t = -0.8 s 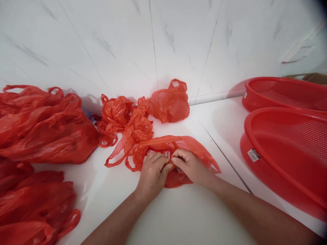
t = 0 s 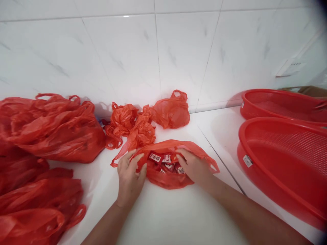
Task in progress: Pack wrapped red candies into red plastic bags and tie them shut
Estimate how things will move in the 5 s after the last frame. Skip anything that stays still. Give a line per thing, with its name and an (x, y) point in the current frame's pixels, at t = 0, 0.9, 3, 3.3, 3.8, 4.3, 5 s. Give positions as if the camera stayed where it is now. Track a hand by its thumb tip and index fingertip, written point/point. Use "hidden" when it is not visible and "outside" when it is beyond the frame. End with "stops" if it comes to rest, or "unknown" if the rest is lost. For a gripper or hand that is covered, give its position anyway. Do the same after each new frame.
red plastic bag: (168, 165) (167, 167) (163, 189) (156, 167) (158, 161) (159, 167) (159, 166)
left hand: (145, 164)/(143, 155) (129, 151)/(125, 142) (143, 188)/(151, 160) (130, 148)/(137, 146) (144, 141)/(149, 143) (152, 145)/(155, 146) (144, 145)/(151, 142)
right hand: (180, 157)/(175, 155) (208, 162)/(215, 170) unknown

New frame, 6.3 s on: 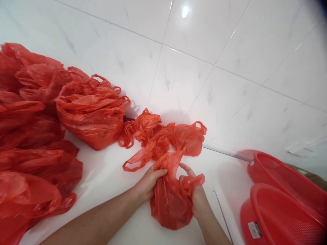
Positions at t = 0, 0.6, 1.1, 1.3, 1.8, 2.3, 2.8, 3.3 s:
red plastic bag: (172, 196) (174, 203) (173, 202) (172, 201) (172, 204) (176, 207) (185, 203) (183, 206)
left hand: (169, 170)/(170, 167) (178, 186)/(175, 162) (173, 178)/(176, 172) (170, 173)/(171, 176) (171, 174)/(169, 179) (176, 188)/(176, 189) (184, 206)/(182, 208) outside
right hand: (183, 174)/(180, 165) (179, 172)/(174, 171) (183, 176)/(178, 170) (195, 171)/(180, 167) (176, 183)/(179, 173) (183, 183)/(181, 174) (197, 172)/(197, 169) (196, 171)/(197, 170)

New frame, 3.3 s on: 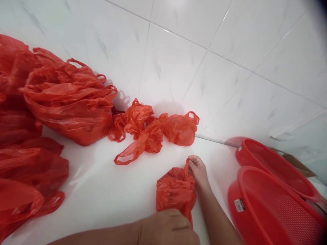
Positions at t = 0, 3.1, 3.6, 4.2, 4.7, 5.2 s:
red plastic bag: (176, 193) hidden outside hidden hidden hidden
red plastic bag: (147, 140) (147, 140) (147, 140) (147, 140) (171, 143) (173, 177)

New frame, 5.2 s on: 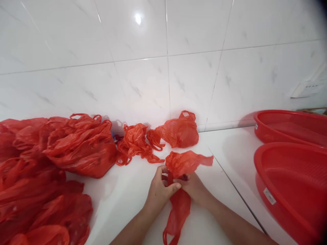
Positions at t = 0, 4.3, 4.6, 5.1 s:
red plastic bag: (181, 184) (176, 188) stops
left hand: (178, 182)/(170, 172) (164, 198)/(167, 169) (160, 203)/(167, 172) (157, 199)/(164, 173)
right hand: (175, 179)/(174, 177) (197, 171)/(195, 166) (186, 179)/(180, 171) (194, 162)/(190, 162)

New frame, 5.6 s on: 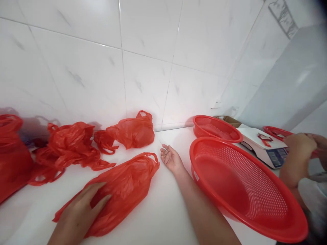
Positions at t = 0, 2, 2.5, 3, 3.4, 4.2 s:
red plastic bag: (118, 192) (119, 184) (116, 186) (112, 192) (110, 205) (121, 206)
red plastic colander basket: (217, 129) hidden (198, 129) (152, 135) (127, 163) (223, 197)
red plastic colander basket: (243, 187) (243, 187) (243, 187) (243, 187) (243, 187) (249, 184)
bunch of wrapped red candies: hidden hidden hidden hidden (135, 155) (209, 183)
left hand: (106, 194)/(104, 183) (118, 213)/(125, 193) (113, 215)/(123, 195) (108, 223)/(117, 214) (110, 232)/(111, 234) (118, 225)/(113, 230)

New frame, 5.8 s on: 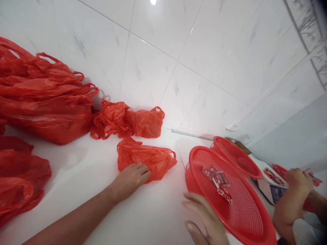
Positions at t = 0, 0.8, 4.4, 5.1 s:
bunch of wrapped red candies: (218, 182) (218, 182) (208, 159) (143, 160)
left hand: (142, 175)/(144, 182) (135, 169)/(141, 160) (130, 159)/(124, 143) (128, 160)/(124, 143)
right hand: (180, 210)/(172, 198) (149, 163)/(148, 155) (213, 164)/(207, 158) (152, 164)/(143, 155)

